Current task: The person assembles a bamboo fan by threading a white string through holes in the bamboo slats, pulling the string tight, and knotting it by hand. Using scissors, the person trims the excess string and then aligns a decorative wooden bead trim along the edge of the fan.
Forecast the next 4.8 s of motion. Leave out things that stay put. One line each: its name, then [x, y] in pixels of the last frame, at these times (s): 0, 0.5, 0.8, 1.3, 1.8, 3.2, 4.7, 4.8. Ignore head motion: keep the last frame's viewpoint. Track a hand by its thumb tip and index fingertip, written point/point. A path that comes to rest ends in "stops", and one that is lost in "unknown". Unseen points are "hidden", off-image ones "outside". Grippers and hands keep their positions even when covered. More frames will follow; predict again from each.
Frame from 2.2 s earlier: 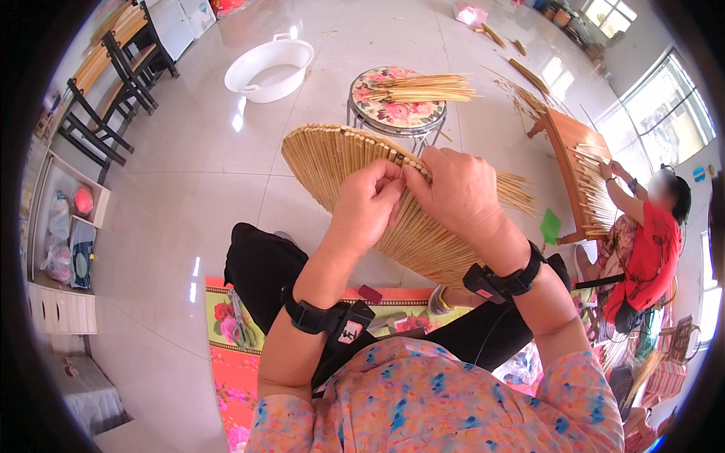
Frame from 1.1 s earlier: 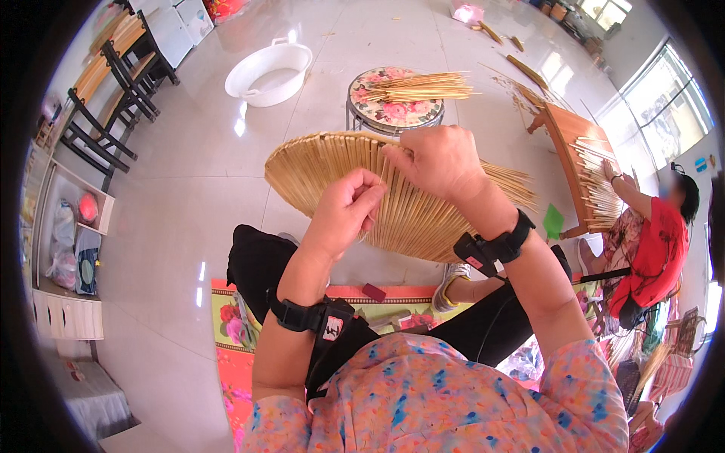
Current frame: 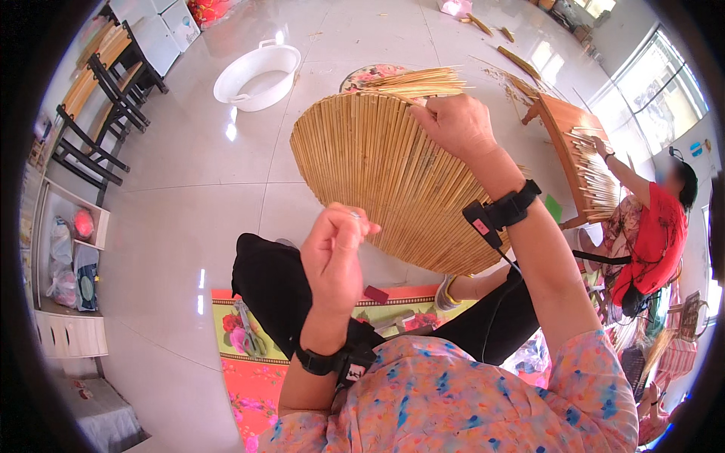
round bamboo fan: [399, 183] [402, 198] [404, 201] [398, 205] [395, 209] [388, 212] [406, 216] [406, 216]
white string: hidden hidden hidden hidden hidden [281, 203] [353, 196] [356, 198]
left hand: [350, 220]/[358, 233] [403, 171]/[390, 153] [412, 160]/[409, 148] [381, 163]/[377, 128] [366, 163]/[359, 131] [170, 154]/[187, 152] [236, 196]/[268, 177] [239, 201]/[266, 180]
right hand: [414, 110]/[435, 123] [422, 123]/[433, 144] [423, 129]/[432, 150] [411, 163]/[427, 157] [427, 187]/[441, 183] [414, 220]/[436, 211] [427, 209]/[410, 216] [428, 210]/[411, 216]

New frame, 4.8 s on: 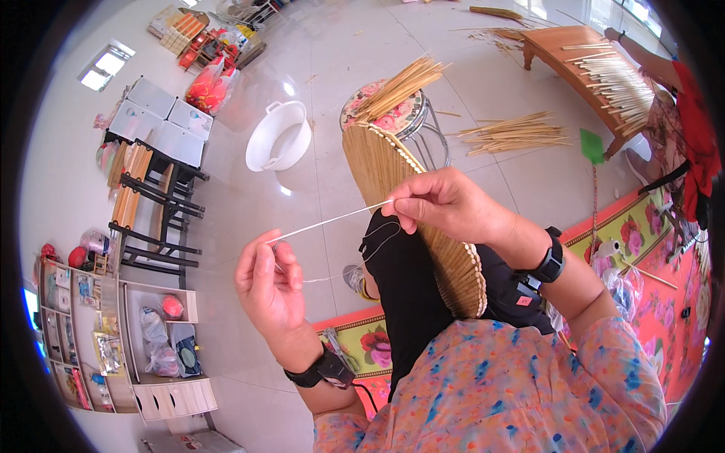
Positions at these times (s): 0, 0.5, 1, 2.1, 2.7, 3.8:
white string: [331, 220] [339, 232] [401, 223] [498, 206] [450, 226] [458, 228]
left hand: [257, 248]/[270, 230] [274, 264]/[268, 255] [347, 280]/[348, 258] [449, 244]/[443, 239] [395, 266]/[396, 271] [406, 277]/[406, 275]
right hand: [395, 206]/[387, 215] [405, 209]/[394, 205] [467, 166]/[461, 161] [576, 146]/[567, 136] [523, 172]/[517, 170] [515, 180]/[510, 178]

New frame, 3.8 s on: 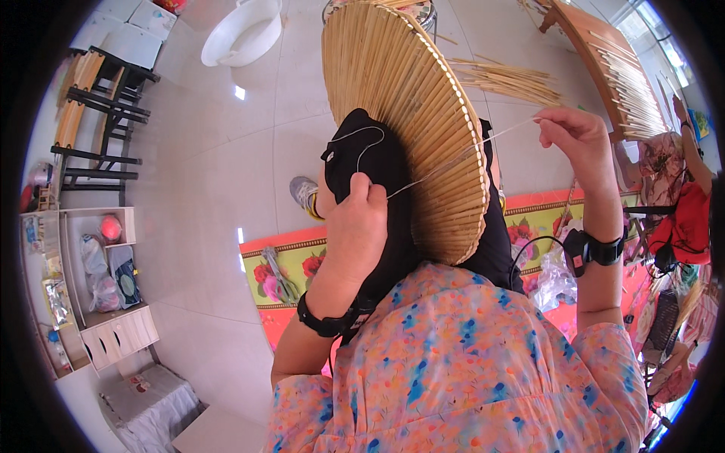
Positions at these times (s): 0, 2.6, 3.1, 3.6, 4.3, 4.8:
white string: [459, 156] [499, 135] [502, 130] [507, 172] [424, 172] [399, 168]
left hand: [377, 201]/[377, 199] [335, 140]/[332, 138] [326, 139]/[323, 135] [330, 187]/[329, 185] [355, 208]/[353, 205] [388, 185]/[382, 174]

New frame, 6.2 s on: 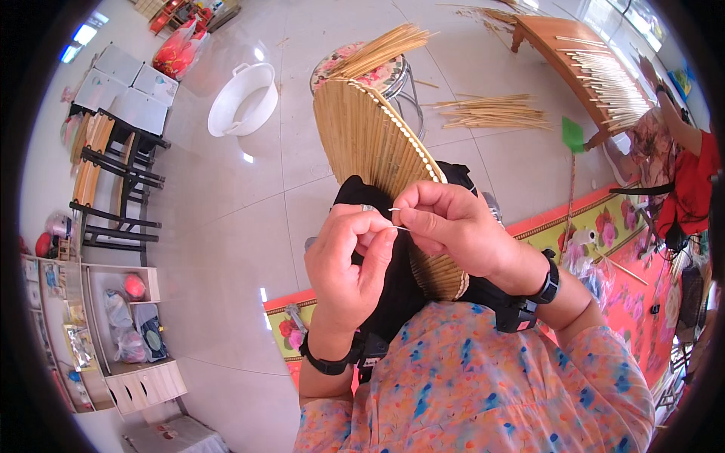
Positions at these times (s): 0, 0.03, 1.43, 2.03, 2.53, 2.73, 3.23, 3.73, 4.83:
white string: [399, 226] [399, 226] [387, 209] [386, 224] [377, 268] [354, 253] [360, 234] [364, 249] [372, 245]
left hand: [392, 229]/[382, 228] [391, 227]/[381, 226] [211, 243]/[219, 236] [178, 264]/[184, 260] [347, 259]/[343, 260] [339, 252]/[334, 250] [350, 247]/[347, 227] [366, 269]/[356, 260] [360, 248]/[362, 250]
right hand: [402, 208]/[396, 219] [402, 209]/[396, 220] [534, 178]/[527, 180] [544, 192]/[537, 192] [402, 254]/[366, 226] [369, 263]/[358, 256] [383, 233]/[383, 229] [387, 237]/[382, 228] [385, 250]/[392, 245]

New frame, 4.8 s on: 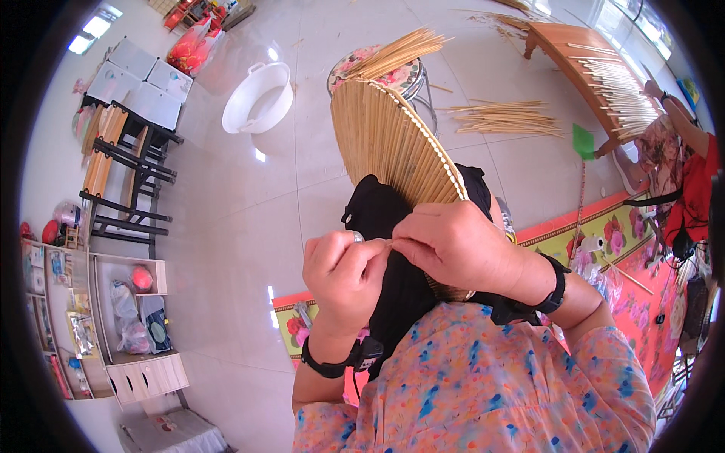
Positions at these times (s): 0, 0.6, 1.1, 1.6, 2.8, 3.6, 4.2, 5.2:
white string: [389, 241] [389, 240] [380, 256] [367, 258] [367, 246] [360, 261] [408, 200] [409, 207]
left hand: [376, 244]/[379, 246] [378, 258]/[367, 256] [378, 260]/[366, 257] [373, 263]/[355, 254] [355, 250]/[350, 248] [319, 244]/[332, 249] [363, 343]/[360, 345] [342, 325]/[336, 328]
right hand: [402, 245]/[408, 242] [410, 238]/[393, 221] [392, 255]/[389, 254] [378, 258]/[374, 258] [379, 242]/[372, 233] [366, 263]/[367, 266] [407, 150]/[398, 154] [414, 177]/[406, 180]

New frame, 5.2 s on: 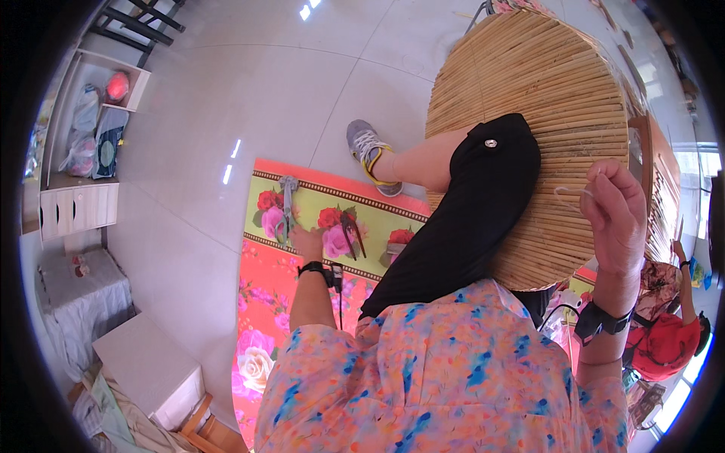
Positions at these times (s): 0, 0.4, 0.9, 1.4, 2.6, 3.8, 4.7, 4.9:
white string: [570, 193] [558, 196] [574, 212] [595, 224] [610, 270] [609, 263] [611, 264] [607, 271]
green-handled scissors: [287, 211] [286, 217] [323, 245] [412, 205] [514, 238] [497, 231] [489, 234] [494, 238]
left hand: [313, 229]/[304, 229] [296, 241]/[283, 238] [322, 246]/[326, 246] [422, 234]/[425, 191] [472, 252]/[525, 207] [459, 244]/[506, 198] [449, 252]/[470, 222] [455, 251]/[485, 211]
right hand: [599, 176]/[590, 171] [583, 170]/[574, 165] [583, 195]/[570, 193] [598, 230]/[587, 228] [614, 276]/[612, 275] [611, 271]/[609, 267] [611, 269]/[616, 261] [608, 274]/[614, 265]

